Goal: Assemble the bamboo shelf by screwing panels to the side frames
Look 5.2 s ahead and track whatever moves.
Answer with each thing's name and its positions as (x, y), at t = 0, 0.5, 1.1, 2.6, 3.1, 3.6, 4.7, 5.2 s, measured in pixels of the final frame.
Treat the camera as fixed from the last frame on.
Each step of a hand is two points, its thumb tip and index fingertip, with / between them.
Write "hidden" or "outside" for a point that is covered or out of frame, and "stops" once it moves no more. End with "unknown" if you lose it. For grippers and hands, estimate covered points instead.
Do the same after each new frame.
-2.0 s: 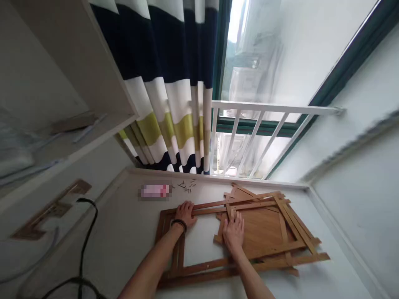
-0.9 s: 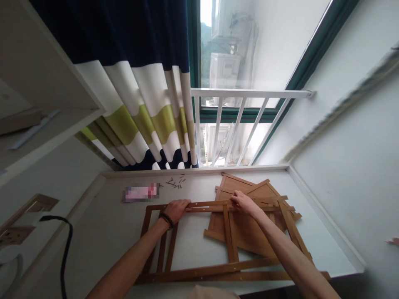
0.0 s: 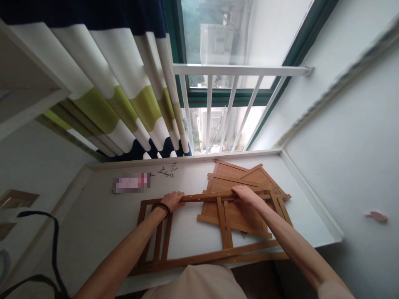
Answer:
bamboo side frame: (223, 223) (210, 211) (212, 218) (209, 209) (206, 207) (211, 201) (220, 207) (220, 205)
left hand: (184, 203)/(182, 200) (170, 194)/(171, 192) (155, 217)/(143, 222) (160, 213)/(150, 216) unknown
right hand: (236, 202)/(233, 194) (224, 185)/(220, 179) (261, 194)/(267, 187) (254, 184)/(255, 179) (252, 186)/(255, 183) (260, 177)/(263, 176) (263, 186)/(268, 180) (213, 203)/(219, 199)

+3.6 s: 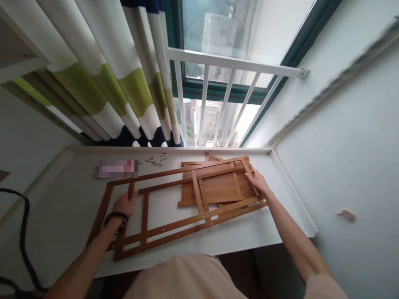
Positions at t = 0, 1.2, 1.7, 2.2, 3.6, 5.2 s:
bamboo side frame: (196, 193) (205, 199) (205, 198) (202, 199) (226, 169) (269, 177)
left hand: (138, 190)/(135, 201) (152, 201)/(146, 203) unknown
right hand: (247, 174)/(250, 173) (249, 183)/(255, 177) (199, 195)/(205, 192) (197, 192)/(203, 192) (214, 163)/(217, 165) (277, 154)/(272, 165)

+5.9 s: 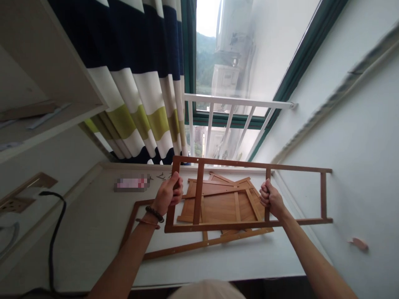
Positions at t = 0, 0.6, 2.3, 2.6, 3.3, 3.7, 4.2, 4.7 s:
bamboo side frame: (256, 196) (250, 183) (297, 167) (356, 163) (347, 170) (345, 174) (337, 177) (337, 177)
stack of bamboo shelf panels: (221, 203) (221, 203) (221, 203) (221, 203) (221, 203) (221, 203) (221, 203) (212, 208)
left hand: (179, 174)/(180, 185) (166, 178)/(177, 176) (224, 178)/(223, 177) (218, 204)/(213, 195) (213, 214)/(211, 201) (212, 215)/(211, 202) (209, 221)/(209, 208) (193, 226)/(197, 212)
right hand: (266, 180)/(266, 192) (257, 170)/(259, 179) (343, 168)/(328, 179) outside/(385, 189) (347, 191)/(338, 195) (296, 210)/(303, 215) (247, 218)/(249, 214) (231, 221)/(236, 215)

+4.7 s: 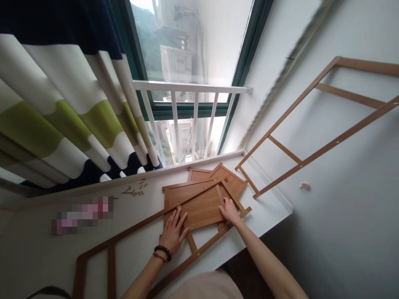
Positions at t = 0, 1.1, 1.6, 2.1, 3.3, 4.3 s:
stack of bamboo shelf panels: (199, 203) (202, 203) (204, 211) (212, 213) (214, 210) (213, 193)
left hand: (187, 228)/(186, 214) (174, 219)/(160, 212) (175, 223)/(165, 214) (183, 215)/(178, 213) unknown
right hand: (221, 207)/(223, 200) (237, 187)/(244, 181) (234, 196)/(240, 198) (232, 193)/(235, 195) (227, 183)/(232, 190) unknown

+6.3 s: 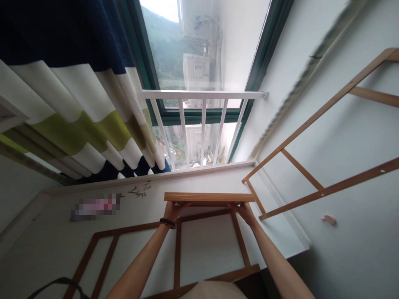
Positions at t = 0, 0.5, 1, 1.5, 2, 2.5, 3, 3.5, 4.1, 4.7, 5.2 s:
bamboo side frame: (176, 252) (176, 252) (176, 252) (176, 252) (176, 252) (176, 252) (175, 246) (175, 251) (186, 221) (172, 199) (211, 184)
stack of bamboo shelf panels: (209, 202) (196, 208) (205, 209) (151, 230) (93, 263) (43, 291) outside outside (21, 298) stops
left hand: (190, 205)/(185, 203) (173, 216)/(165, 213) (186, 215)/(178, 214) (138, 209)/(129, 204) unknown
right hand: (229, 203)/(232, 201) (223, 211)/(226, 210) (229, 208)/(232, 210) (191, 211)/(193, 205) unknown

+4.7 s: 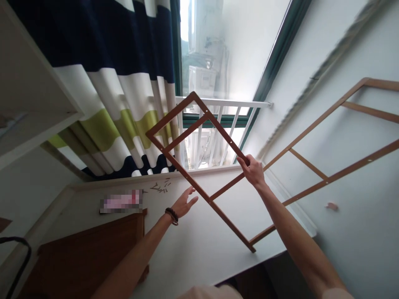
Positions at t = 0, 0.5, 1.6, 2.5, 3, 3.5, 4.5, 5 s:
bamboo side frame: (221, 179) (242, 171) (290, 159) (298, 161) (294, 161) (272, 192) stops
left hand: (197, 197)/(195, 187) (213, 182)/(212, 179) (255, 206)/(253, 195) (270, 206)/(261, 190) (267, 204)/(259, 191) (260, 203)/(256, 194) (114, 249)/(101, 245) (81, 264)/(28, 290)
right hand: (239, 159)/(243, 165) (272, 170)/(267, 177) (317, 168)/(312, 169) (327, 173)/(324, 171) (314, 183)/(313, 190) (300, 188)/(300, 197) (162, 232)/(164, 234) (141, 252)/(147, 249)

